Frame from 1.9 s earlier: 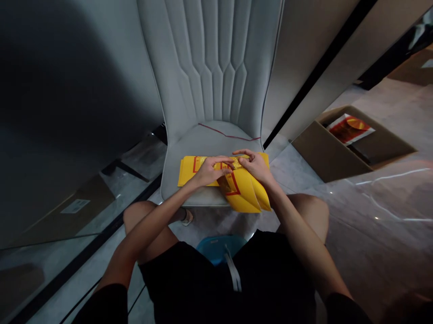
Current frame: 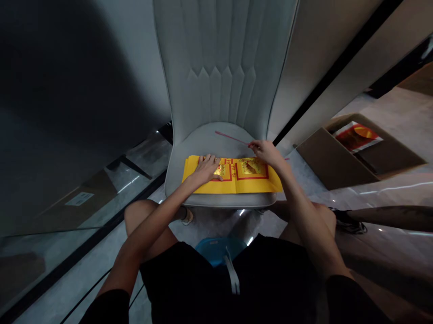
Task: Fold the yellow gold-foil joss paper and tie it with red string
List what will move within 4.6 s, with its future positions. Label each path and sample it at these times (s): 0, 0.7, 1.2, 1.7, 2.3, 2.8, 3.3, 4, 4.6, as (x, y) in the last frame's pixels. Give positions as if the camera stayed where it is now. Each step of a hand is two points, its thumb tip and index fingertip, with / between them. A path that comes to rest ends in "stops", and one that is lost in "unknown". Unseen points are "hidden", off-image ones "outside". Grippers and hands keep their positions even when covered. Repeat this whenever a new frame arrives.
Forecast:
red string: (247, 144) (243, 159) (234, 129) (228, 134) stops
left hand: (221, 180)/(217, 165) (215, 162)/(215, 160) (214, 168)/(214, 163) (214, 174)/(217, 177) (218, 177)/(221, 176) (218, 177)/(220, 177) (218, 176)/(221, 172) (217, 176)/(226, 166) (218, 176)/(226, 165)
right hand: (251, 148)/(245, 151) (243, 169)/(242, 164) (232, 124)/(233, 115) unknown

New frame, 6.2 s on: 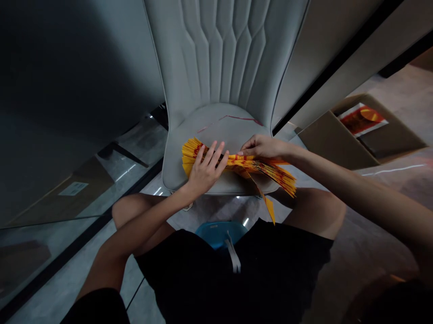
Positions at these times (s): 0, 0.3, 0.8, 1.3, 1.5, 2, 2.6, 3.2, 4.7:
stack of yellow gold-foil joss paper: (235, 163) (237, 163) (236, 155) (226, 149) stops
yellow gold-foil joss paper sheet: hidden (241, 152) (375, 91) (338, 167) (258, 189) (237, 172) (245, 168) (226, 189) (237, 160)
left hand: (217, 164)/(228, 153) (217, 163)/(226, 157) (217, 153)/(217, 151) (219, 142)/(218, 133) (232, 150)/(244, 144) (221, 174)/(218, 169) (225, 146)/(232, 154) (229, 172)/(224, 174) (209, 158)/(213, 154)
right hand: (231, 158)/(241, 163) (238, 147)/(245, 152) outside/(401, 69) (380, 99)/(354, 125) (256, 149)/(262, 158) (263, 150)/(268, 146) (230, 178)/(221, 176) (228, 171)/(232, 166) (262, 145)/(266, 143)

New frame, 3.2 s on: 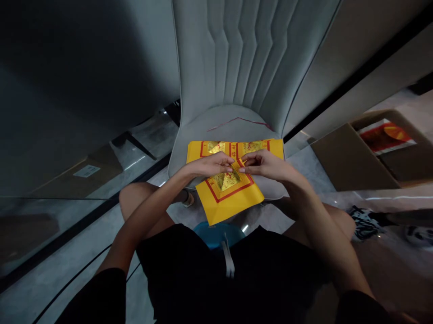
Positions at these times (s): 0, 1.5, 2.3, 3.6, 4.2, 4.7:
yellow gold-foil joss paper sheet: (229, 189) (243, 162) (242, 162) (229, 170) (221, 178) (220, 179)
left hand: (234, 173)/(228, 174) (215, 156)/(220, 152) (212, 152)/(220, 153) (212, 155)/(205, 151) (219, 165)/(217, 162) (226, 163)/(220, 165)
right hand: (233, 171)/(237, 167) (271, 149)/(275, 148) (265, 152)/(277, 150) (246, 157)/(245, 159) (229, 167)/(238, 169) (227, 157)/(241, 165)

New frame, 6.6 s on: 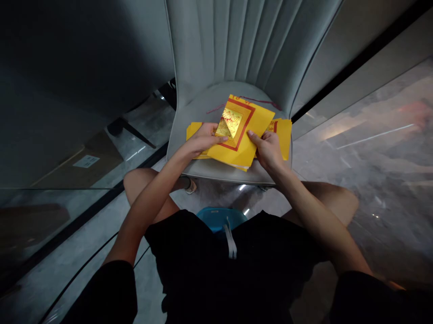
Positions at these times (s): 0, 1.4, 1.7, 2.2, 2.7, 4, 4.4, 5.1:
yellow gold-foil joss paper sheet: (238, 131) (230, 144) (227, 168) (226, 168) (227, 149) (242, 174) (263, 158) (240, 155)
left hand: (234, 135)/(229, 131) (224, 125)/(217, 134) (230, 150)/(216, 152) (240, 134)/(226, 142) (227, 114)/(215, 129) (252, 140)/(244, 148) (239, 133)/(234, 138) (200, 139)/(197, 137)
right hand: (244, 130)/(243, 131) (239, 142)/(241, 142) (235, 152)/(258, 153) (228, 146)/(254, 153) (240, 141)/(243, 126) (255, 134)/(232, 145) (309, 106)/(277, 137) (270, 147)/(269, 142)

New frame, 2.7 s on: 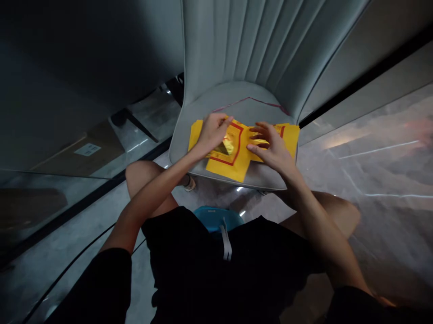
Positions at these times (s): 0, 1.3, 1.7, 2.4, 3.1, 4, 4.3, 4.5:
stack of yellow gold-foil joss paper: (248, 141) (248, 141) (248, 141) (248, 141) (248, 141) (247, 142) (247, 105) (242, 112)
yellow gold-foil joss paper sheet: (230, 149) (245, 177) (267, 161) (243, 157) (243, 110) (243, 107) hidden hidden
left hand: (234, 114)/(220, 128) (258, 143)/(248, 150) (245, 135)/(239, 139) (204, 138)/(201, 135) (214, 95)/(215, 91) (228, 140)/(226, 134) (231, 106)/(226, 100) (228, 113)/(224, 103)
right hand: (245, 143)/(249, 127) (261, 137)/(236, 146) (321, 112)/(283, 142) (274, 151)/(273, 146) (271, 98)/(266, 96) (258, 138)/(256, 130) (252, 94)/(258, 83) (250, 114)/(250, 103)

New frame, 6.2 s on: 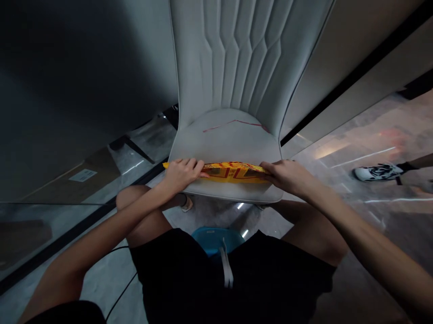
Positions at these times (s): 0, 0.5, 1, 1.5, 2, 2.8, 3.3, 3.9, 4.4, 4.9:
stack of yellow gold-foil joss paper: (227, 172) (229, 176) (226, 176) (226, 178) (225, 179) (225, 181) (226, 180) (229, 167) (226, 167) (224, 177)
left hand: (210, 174)/(197, 170) (182, 175)/(175, 174) (187, 175)/(171, 173) (184, 167)/(171, 168) unknown
right hand: (263, 174)/(260, 175) (270, 178)/(272, 177) (264, 178)/(269, 177) (263, 178)/(269, 179) (254, 176)/(259, 175) (255, 174)/(261, 172) (253, 173)/(260, 172) (266, 162)/(273, 163) (263, 164)/(268, 164) (251, 172)/(257, 170)

